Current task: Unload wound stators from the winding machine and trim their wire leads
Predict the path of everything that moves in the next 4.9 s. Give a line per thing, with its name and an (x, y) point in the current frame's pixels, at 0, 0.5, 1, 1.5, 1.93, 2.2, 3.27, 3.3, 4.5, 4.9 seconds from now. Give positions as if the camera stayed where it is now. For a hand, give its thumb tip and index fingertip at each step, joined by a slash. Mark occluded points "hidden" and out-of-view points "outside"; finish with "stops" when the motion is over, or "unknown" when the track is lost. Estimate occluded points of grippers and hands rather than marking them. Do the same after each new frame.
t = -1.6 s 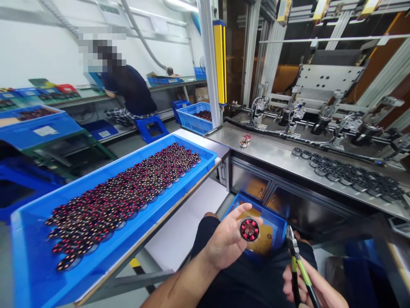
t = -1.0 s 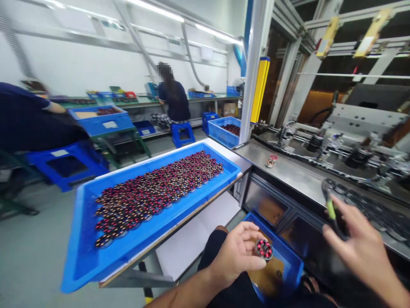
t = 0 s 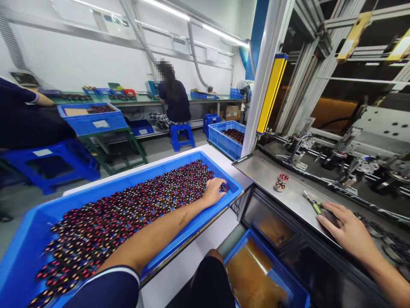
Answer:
green-handled wire cutters: (316, 207) (316, 206) (317, 209) (328, 221) stops
copper-wound stator: (279, 186) (279, 186) (278, 183) (251, 257) outside hidden outside outside outside outside
left hand: (227, 188)/(226, 182) (242, 177)/(240, 172) (284, 180)/(282, 176) (263, 284)/(252, 245) unknown
right hand: (320, 216)/(320, 207) (320, 216)/(319, 207) (318, 216)/(320, 207) (341, 229)/(337, 218) unknown

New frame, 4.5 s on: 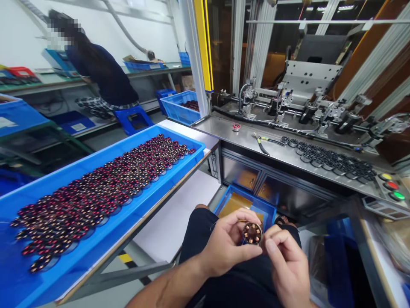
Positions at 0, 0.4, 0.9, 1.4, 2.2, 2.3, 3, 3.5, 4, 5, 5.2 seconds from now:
copper-wound stator: (252, 234) (254, 243) (254, 242) (250, 236) (251, 240) (250, 238) (259, 247) (262, 244) (262, 236) (266, 238) (265, 239)
left hand: (264, 258)/(257, 225) (260, 254)/(260, 231) (257, 254)/(261, 230) (256, 253)/(257, 222) (251, 257)/(260, 228) (252, 255)/(259, 225) (265, 273)/(269, 241) (274, 268)/(267, 232) (249, 241)/(264, 232) (261, 246)/(263, 233) (261, 264)/(253, 234)
right hand: (269, 242)/(269, 254) (271, 235)/(268, 245) (272, 228)/(270, 237) (269, 239)/(268, 248) (269, 246)/(266, 252) (269, 251)/(266, 258) (263, 274)/(260, 261) (279, 254)/(276, 251) (279, 241)/(273, 246) (283, 246)/(278, 249) (283, 240)/(278, 247)

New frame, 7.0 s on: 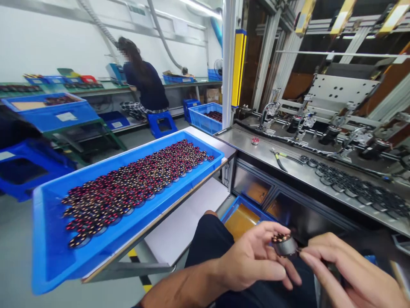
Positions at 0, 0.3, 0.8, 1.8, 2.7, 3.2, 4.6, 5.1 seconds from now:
copper-wound stator: (284, 245) (282, 262) (283, 251) (289, 245) (284, 257) (293, 254) (284, 247) (272, 257)
left hand: (284, 282)/(286, 237) (268, 228)/(293, 257) (266, 232)/(282, 223) (288, 264)/(286, 241) (280, 268)/(302, 248) (284, 281)/(278, 212) (281, 255)/(301, 245) (274, 277)/(288, 254)
right hand: (306, 259)/(304, 266) (303, 255)/(301, 269) (310, 251)/(311, 269) (313, 250)/(312, 260) (300, 253)/(282, 247) (298, 270)/(291, 262) (293, 282)/(304, 271) (303, 243)/(303, 250)

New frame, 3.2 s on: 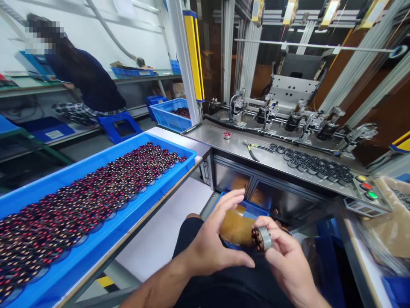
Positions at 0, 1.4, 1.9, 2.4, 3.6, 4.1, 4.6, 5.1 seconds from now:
green-handled wire cutters: (251, 148) (251, 148) (251, 148) (251, 148) (261, 271) (255, 266) stops
copper-wound stator: (261, 239) (253, 235) (241, 247) (220, 220) (237, 220) (236, 230) (235, 232) (237, 235)
left hand: (255, 266)/(246, 202) (252, 242)/(266, 229) (245, 266)/(253, 242) (222, 219)/(224, 211) (242, 230)/(242, 211) (243, 242)/(243, 220) (236, 239)/(240, 226) (237, 241)/(243, 230)
right hand: (266, 253)/(261, 247) (263, 264)/(271, 252) (268, 227)/(270, 233) (254, 157)/(258, 147) (254, 284)/(253, 254) (254, 278)/(248, 252) (254, 276)/(247, 249) (256, 275)/(248, 247)

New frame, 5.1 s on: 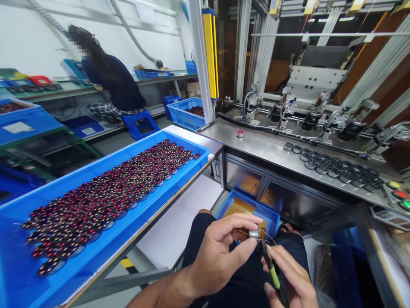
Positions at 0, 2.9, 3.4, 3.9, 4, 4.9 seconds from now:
green-handled wire cutters: (272, 269) hidden hidden (291, 202) (289, 167) (261, 141)
copper-wound stator: (254, 236) (254, 231) (244, 227) (238, 222) (217, 221) (187, 156)
left hand: (254, 242)/(260, 231) (253, 245)/(247, 216) (235, 231)/(246, 203) (233, 241)/(232, 203) (217, 239)/(215, 200) (193, 158)/(192, 154)

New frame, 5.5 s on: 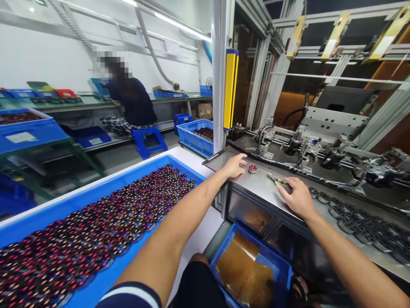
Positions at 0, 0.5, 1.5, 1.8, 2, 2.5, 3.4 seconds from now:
red-wound stator: (252, 169) (253, 179) outside outside outside outside outside
left hand: (250, 164)/(250, 160) (256, 190)/(254, 165) unknown
right hand: (280, 185)/(283, 181) (294, 182)/(298, 180) unknown

